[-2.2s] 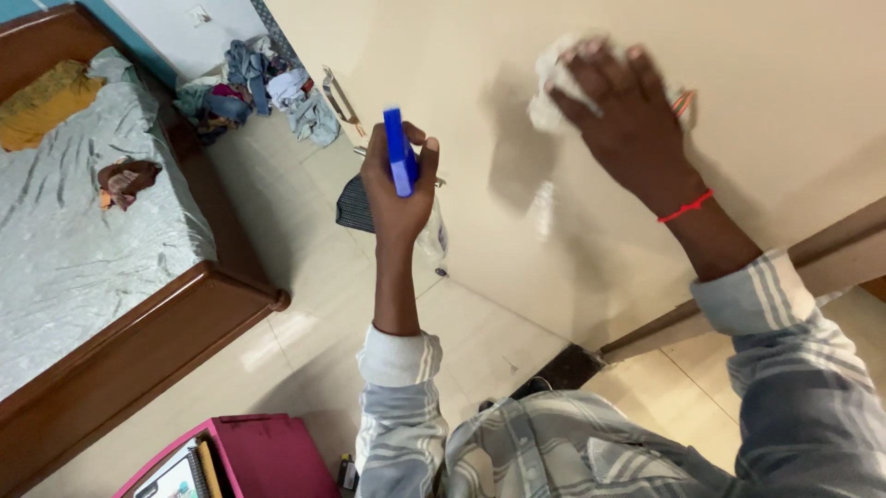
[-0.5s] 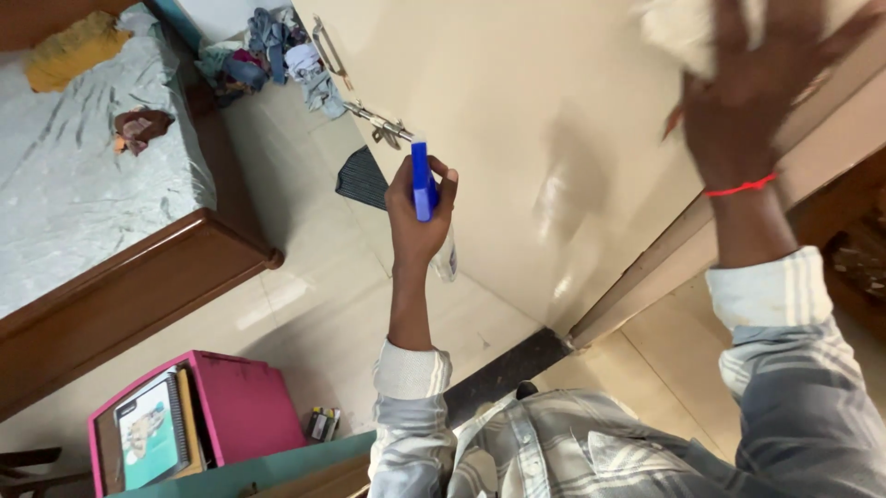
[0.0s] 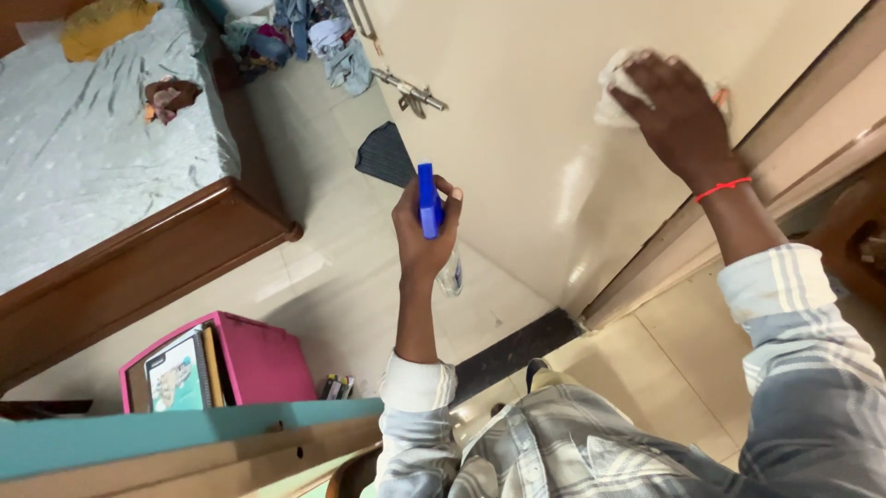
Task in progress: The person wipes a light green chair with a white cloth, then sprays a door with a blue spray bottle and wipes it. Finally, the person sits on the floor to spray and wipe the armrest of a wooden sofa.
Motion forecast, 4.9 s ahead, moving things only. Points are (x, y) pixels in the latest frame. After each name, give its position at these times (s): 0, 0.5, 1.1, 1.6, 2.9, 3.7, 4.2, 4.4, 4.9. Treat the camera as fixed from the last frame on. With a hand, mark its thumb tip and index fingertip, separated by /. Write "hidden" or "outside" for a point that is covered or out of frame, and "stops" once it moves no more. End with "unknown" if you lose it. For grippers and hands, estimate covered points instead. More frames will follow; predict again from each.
spray bottle with blue nozzle: (435, 224) (444, 248) (466, 244) (467, 251) (446, 310) (577, 389) (665, 418) (714, 438) (851, 481)
white cloth with orange stripes: (644, 90) (678, 51) (664, 83) (641, 92) (545, 267) (685, 360) (777, 405) (829, 421) outside
cream door with metal latch: (561, 125) (561, 125) (570, 126) (574, 125) (558, 149) stops
left hand: (460, 190)/(449, 193) (468, 216)/(457, 218) (490, 208)/(480, 212) (490, 217)/(480, 220) (458, 272)/(445, 273) (588, 349)/(576, 346) (686, 386)/(674, 381) (739, 406)/(726, 398) (872, 447)/(859, 440)
right hand: (648, 102)/(620, 84) (693, 75)/(670, 41) (663, 101)/(630, 79) (639, 103)/(608, 85) (563, 287)/(527, 265) (710, 377)/(674, 356) (793, 437)/(772, 405) (839, 456)/(824, 423) outside

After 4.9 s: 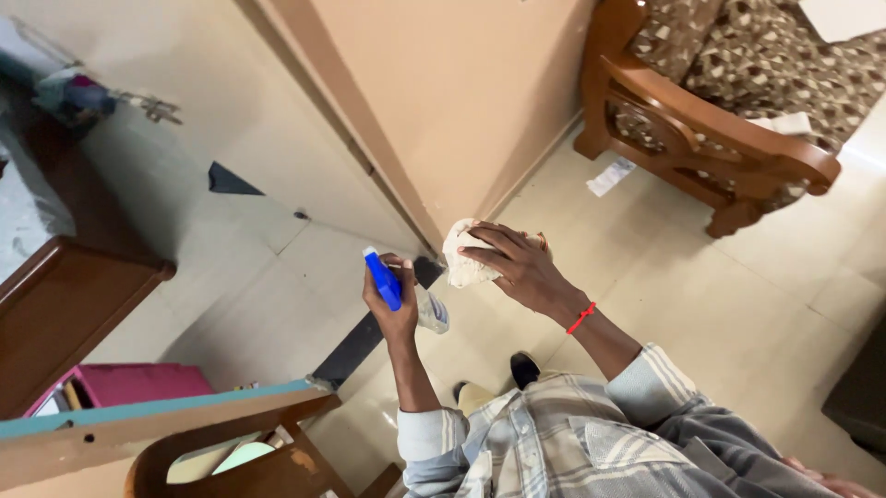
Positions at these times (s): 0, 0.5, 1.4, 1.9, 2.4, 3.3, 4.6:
spray bottle with blue nozzle: (399, 290) (446, 299) (614, 231) (660, 188) (736, 127) (685, 54) (624, 112)
white cloth with orange stripes: (478, 252) (531, 264) (704, 190) (751, 150) (841, 85) (780, 26) (694, 114)
left hand: (407, 263)/(398, 261) (460, 271)/(450, 270) (629, 209)/(616, 206) (684, 169)/(673, 168) (759, 111)/(748, 108) (706, 47)/(699, 41) (634, 104)/(630, 105)
right hand: (500, 275)/(461, 253) (551, 291)/(517, 263) (714, 221)/(696, 184) (754, 180)/(744, 141) (840, 116)/(842, 73) (774, 55)/(788, 12) (688, 124)/(698, 108)

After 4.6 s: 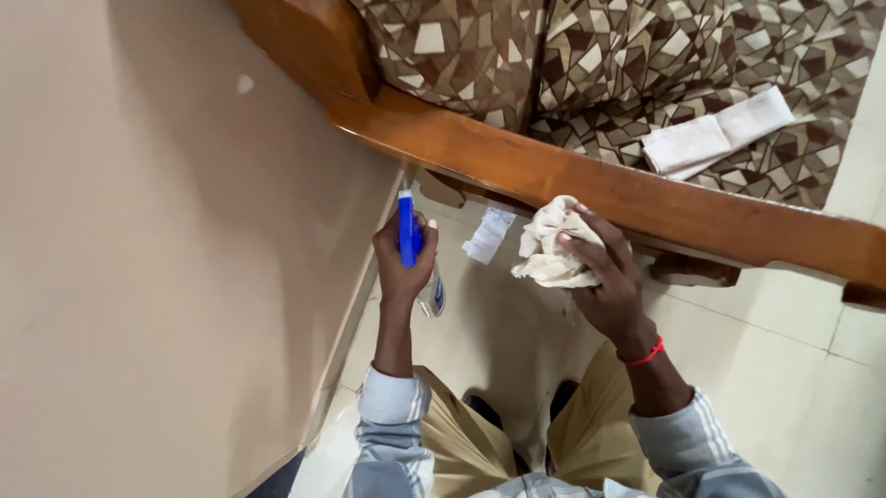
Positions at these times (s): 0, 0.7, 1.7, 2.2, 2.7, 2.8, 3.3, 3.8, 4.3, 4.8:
spray bottle with blue nozzle: (417, 250) (478, 261) (587, 292) (633, 315) (739, 330) (756, 330) (665, 322) (579, 294) (490, 291) (453, 293)
white cloth with orange stripes: (562, 245) (601, 260) (714, 298) (780, 329) (862, 400) (873, 414) outside (869, 272) (688, 229) (611, 207)
left hand: (433, 222)/(425, 227) (498, 236)/(494, 237) (624, 286)/(611, 285) (678, 312)/(663, 307) (800, 340)/(779, 336) (819, 343)/(793, 340) (709, 325)/(697, 320) (612, 283)/(605, 282) (511, 272)/(505, 271) (473, 274)/(465, 273)
right hand: (557, 264)/(565, 237) (594, 282)/(608, 251) (693, 305)/(732, 296) (755, 332)/(809, 331) (834, 403)/outside (844, 415)/outside (879, 348)/outside (851, 281)/outside (655, 236)/(679, 204) (583, 223)/(594, 188)

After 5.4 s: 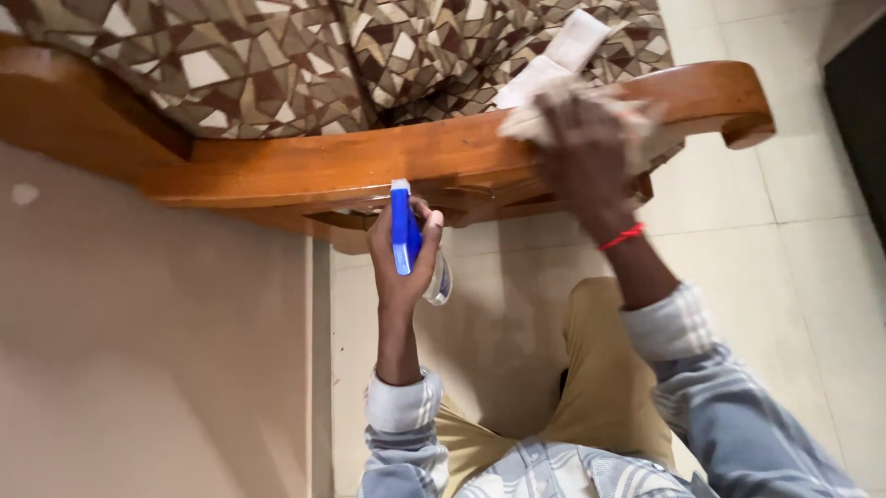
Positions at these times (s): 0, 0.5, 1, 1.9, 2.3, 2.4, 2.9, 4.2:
spray bottle with blue nozzle: (413, 245) (431, 267) (421, 276) (384, 284) (367, 302) (368, 302) (363, 297) (365, 352)
white cloth with orange stripes: (574, 122) (658, 97) (659, 77) (472, 138) (335, 180) (348, 180) (467, 153) (194, 196)
left hand: (435, 217)/(426, 215) (452, 242)/(442, 240) (443, 251)/(434, 250) (402, 256)/(393, 257) (385, 272)/(375, 275) (386, 271)/(376, 274) (381, 266)/(372, 271) (379, 319)/(369, 325)
right hand: (538, 142)/(540, 98) (651, 122)/(664, 75) (640, 100)/(652, 57) (459, 171)/(447, 126) (352, 211)/(301, 193) (374, 212)/(327, 205) (470, 179)/(453, 136) (205, 215)/(149, 220)

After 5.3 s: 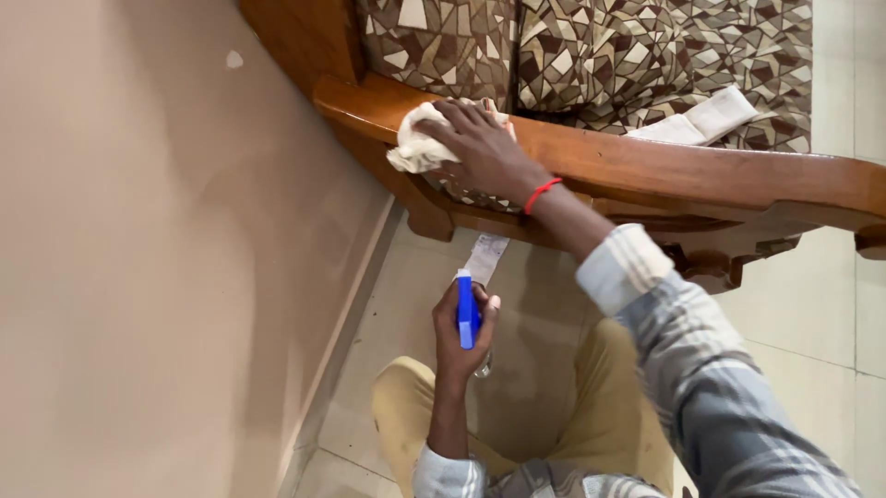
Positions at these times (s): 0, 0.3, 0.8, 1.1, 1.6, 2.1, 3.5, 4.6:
spray bottle with blue nozzle: (471, 321) (484, 318) (517, 307) (516, 306) (512, 306) (516, 307) (557, 286) (538, 295)
white cloth with orange stripes: (440, 136) (431, 141) (614, 183) (667, 190) (588, 168) (604, 182) outside (661, 166)
left hand: (497, 298)/(485, 299) (506, 297)/(495, 296) (545, 287)/(532, 285) (542, 285)/(532, 283) (538, 284)/(527, 284) (541, 288)/(531, 288) (592, 274)/(579, 269) (572, 277)/(559, 272)
right hand: (432, 172)/(418, 125) (448, 176)/(405, 157) (611, 213)/(574, 194) (661, 220)/(631, 183) (562, 195)/(560, 146) (594, 220)/(566, 193) outside (644, 193)/(633, 155)

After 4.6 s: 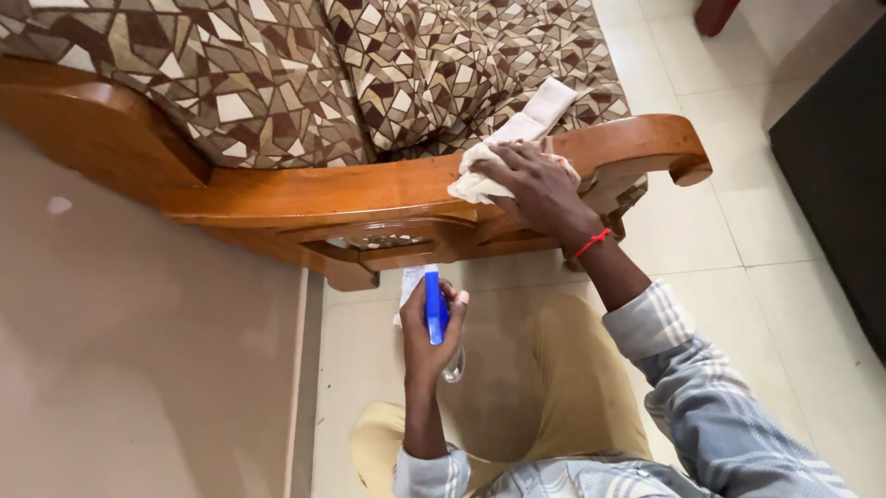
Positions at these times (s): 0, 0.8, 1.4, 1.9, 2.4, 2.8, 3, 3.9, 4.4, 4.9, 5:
spray bottle with blue nozzle: (440, 321) (428, 316) (418, 323) (411, 334) (401, 351) (396, 375) (392, 379) (430, 333) (441, 328) stops
white cloth with orange stripes: (501, 170) (671, 129) (535, 155) (389, 200) (285, 209) (214, 219) (215, 215) (486, 185) (651, 124) (714, 125) (678, 131)
left hand: (463, 294)/(451, 293) (445, 286)/(436, 290) (433, 293)/(425, 296) (426, 305)/(416, 308) (416, 322)/(407, 325) (413, 343)/(403, 348) (410, 347)/(398, 351) (453, 305)/(442, 305) (459, 300)/(448, 295) (458, 308)/(449, 306) (458, 307)/(449, 305)
right hand: (499, 196)/(475, 169) (675, 128)/(686, 108) (512, 182)/(510, 141) (401, 227)/(362, 213) (289, 240)/(251, 237) (220, 238)/(174, 240) (227, 243)/(169, 220) (493, 207)/(478, 166) (657, 132)/(669, 107) (706, 140)/(712, 127) (675, 145)/(695, 127)

